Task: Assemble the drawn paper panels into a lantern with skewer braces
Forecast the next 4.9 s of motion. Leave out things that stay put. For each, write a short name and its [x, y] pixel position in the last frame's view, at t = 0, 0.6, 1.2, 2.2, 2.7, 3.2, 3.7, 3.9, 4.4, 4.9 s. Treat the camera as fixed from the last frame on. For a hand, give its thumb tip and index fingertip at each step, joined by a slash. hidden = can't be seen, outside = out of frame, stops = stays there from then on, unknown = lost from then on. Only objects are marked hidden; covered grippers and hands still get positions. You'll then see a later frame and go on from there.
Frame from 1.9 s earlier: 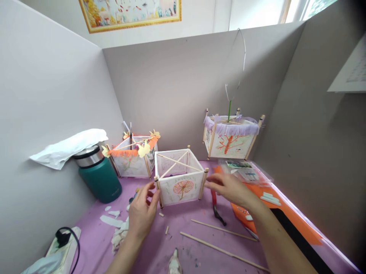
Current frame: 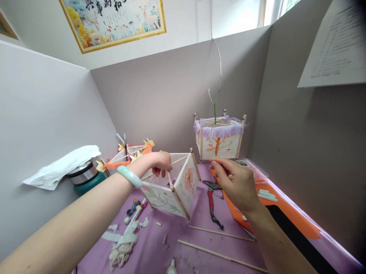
paper lantern with crossed skewer braces: [172, 185] [175, 188] [176, 181] stops
left hand: [171, 170]/[166, 176] [174, 166]/[166, 172] [174, 167]/[171, 169] [178, 169]/[175, 170] [181, 168]/[176, 169] [182, 168]/[175, 170] [181, 169]/[178, 169] [178, 167]/[176, 170] [177, 162]/[177, 159] [150, 194]/[153, 192]

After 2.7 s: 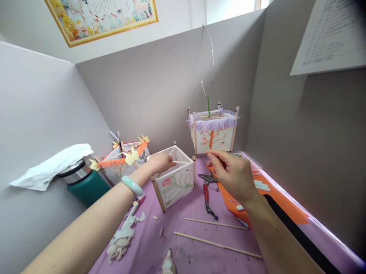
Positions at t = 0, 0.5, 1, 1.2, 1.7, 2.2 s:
left hand: [176, 163]/[171, 164] [177, 164]/[170, 166] [175, 164]/[173, 164] [173, 162]/[171, 165] [171, 157]/[172, 154] [143, 190]/[147, 188]

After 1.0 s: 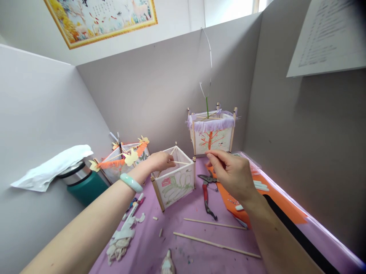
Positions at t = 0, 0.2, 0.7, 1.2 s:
left hand: [175, 165]/[173, 165] [172, 163]/[170, 166] [171, 158]/[171, 155] [143, 190]/[146, 189]

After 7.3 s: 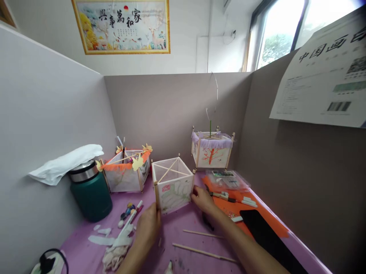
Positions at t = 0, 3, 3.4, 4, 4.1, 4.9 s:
magenta yarn ball: hidden hidden [157, 161] [159, 141] [157, 142] [127, 187]
right hand: [193, 194]/[190, 192] [197, 207]/[194, 208] [197, 207]/[193, 208] [197, 207]/[193, 207] [200, 203]/[196, 203] [197, 220]/[196, 225]

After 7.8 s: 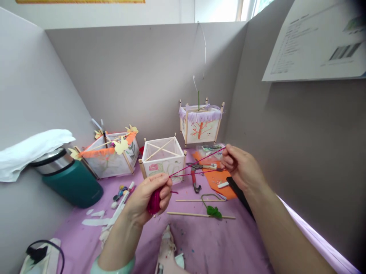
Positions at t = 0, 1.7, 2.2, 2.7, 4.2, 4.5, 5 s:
magenta yarn ball: [154, 201] [147, 193] [150, 195] [154, 198] [160, 199] [162, 204] [164, 210]
left hand: [169, 177]/[169, 187] [157, 178]/[158, 177] [159, 178]/[160, 175] [154, 162]/[167, 175] [171, 178]/[176, 192] [177, 182]/[181, 195] [181, 189]/[184, 202]

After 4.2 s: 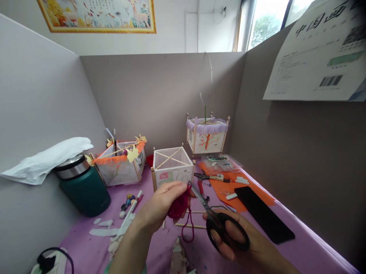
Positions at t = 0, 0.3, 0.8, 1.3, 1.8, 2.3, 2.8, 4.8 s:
magenta yarn ball: [178, 205] [180, 210] [182, 217] [184, 219] [185, 219] [182, 217] [175, 206] [130, 148]
black-handled scissors: [216, 218] [217, 216] [221, 217] [222, 219] [228, 222] [226, 222] [250, 223] hidden
length of magenta yarn: hidden hidden hidden hidden hidden [192, 234] [188, 226] [215, 232]
left hand: [189, 184]/[193, 199] [194, 189]/[197, 202] [198, 195]/[200, 209] [200, 199]/[203, 212] [199, 197]/[201, 210] [198, 197]/[200, 210] [187, 186]/[189, 197] [136, 137]/[136, 135]
right hand: [226, 219]/[208, 224] [227, 214]/[210, 219] [230, 214]/[215, 216] [232, 212]/[213, 214] [243, 219]/[225, 222] [239, 217]/[219, 220] [251, 231]/[233, 220] [209, 200]/[205, 213]

